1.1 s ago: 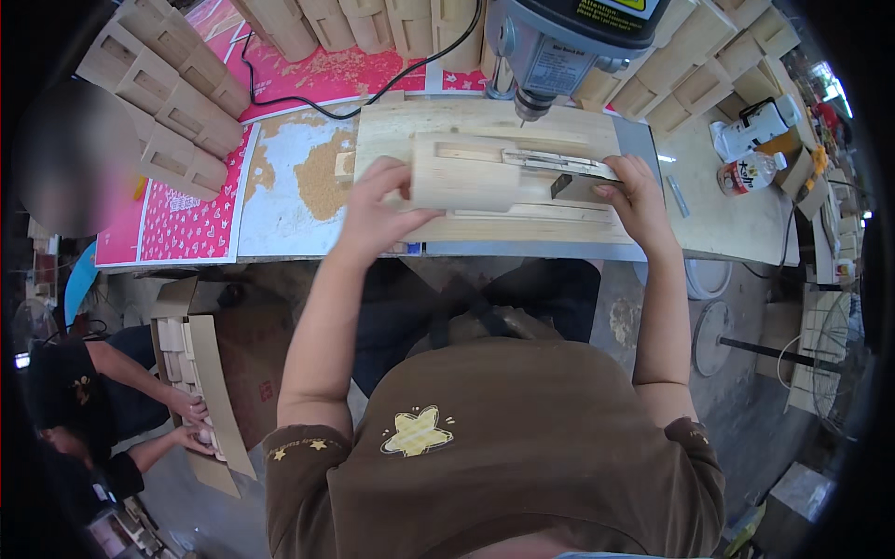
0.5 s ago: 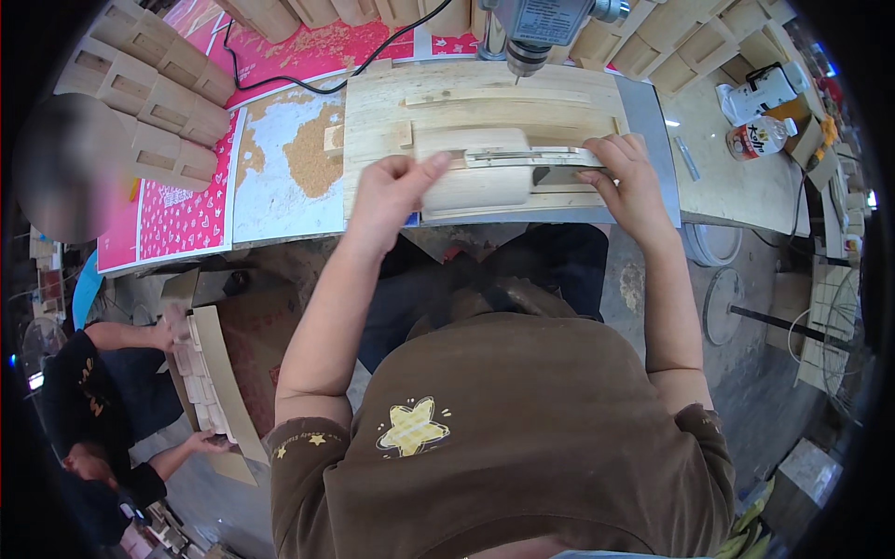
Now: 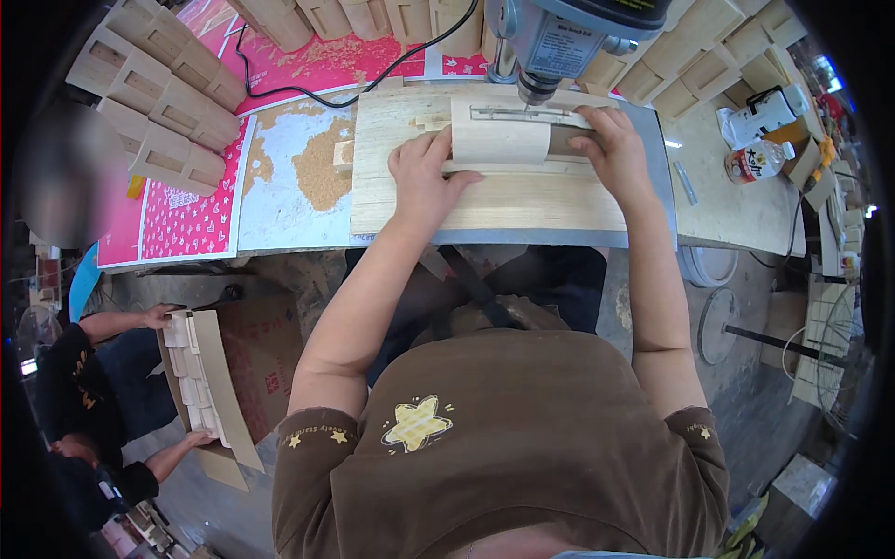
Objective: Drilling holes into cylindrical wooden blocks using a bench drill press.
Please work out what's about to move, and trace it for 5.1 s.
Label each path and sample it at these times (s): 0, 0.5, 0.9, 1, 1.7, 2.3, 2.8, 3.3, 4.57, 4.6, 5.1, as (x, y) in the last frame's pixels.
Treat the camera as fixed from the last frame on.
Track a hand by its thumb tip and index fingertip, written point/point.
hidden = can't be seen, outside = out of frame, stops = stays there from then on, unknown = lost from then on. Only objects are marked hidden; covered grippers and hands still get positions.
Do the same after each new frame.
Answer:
cylindrical wooden block: (501, 133) (490, 134) (491, 135) (491, 135) (527, 135) (526, 135) (530, 134) (413, 157) (78, 120) stops
wooden drilling jig with metal guide: (559, 140) (550, 141) (553, 142) (553, 143) (582, 145) (578, 143) (585, 144) (554, 181) (513, 231) (513, 231) (520, 213)
drill press feed lever with red knob: hidden hidden (638, 64) (640, 75) (634, 78) (630, 80) hidden hidden outside stops
right hand: (578, 141)/(581, 112) outside (649, 104)/(644, 100) (627, 123)/(623, 116) outside (614, 126)/(607, 116) outside (619, 193)/(621, 173) (588, 228)/(589, 211) (588, 227)/(589, 210) unknown

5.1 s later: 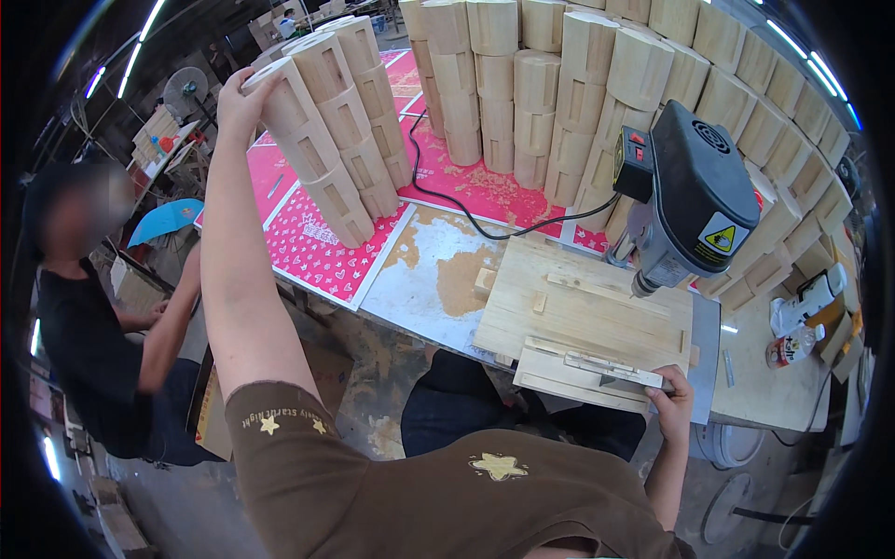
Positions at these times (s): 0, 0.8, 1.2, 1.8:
wooden drilling jig with metal guide: (600, 372) (614, 352) stops
left hand: (284, 79)/(263, 74) (549, 383)/(558, 358) (546, 372)/(554, 360) (548, 373)/(557, 361)

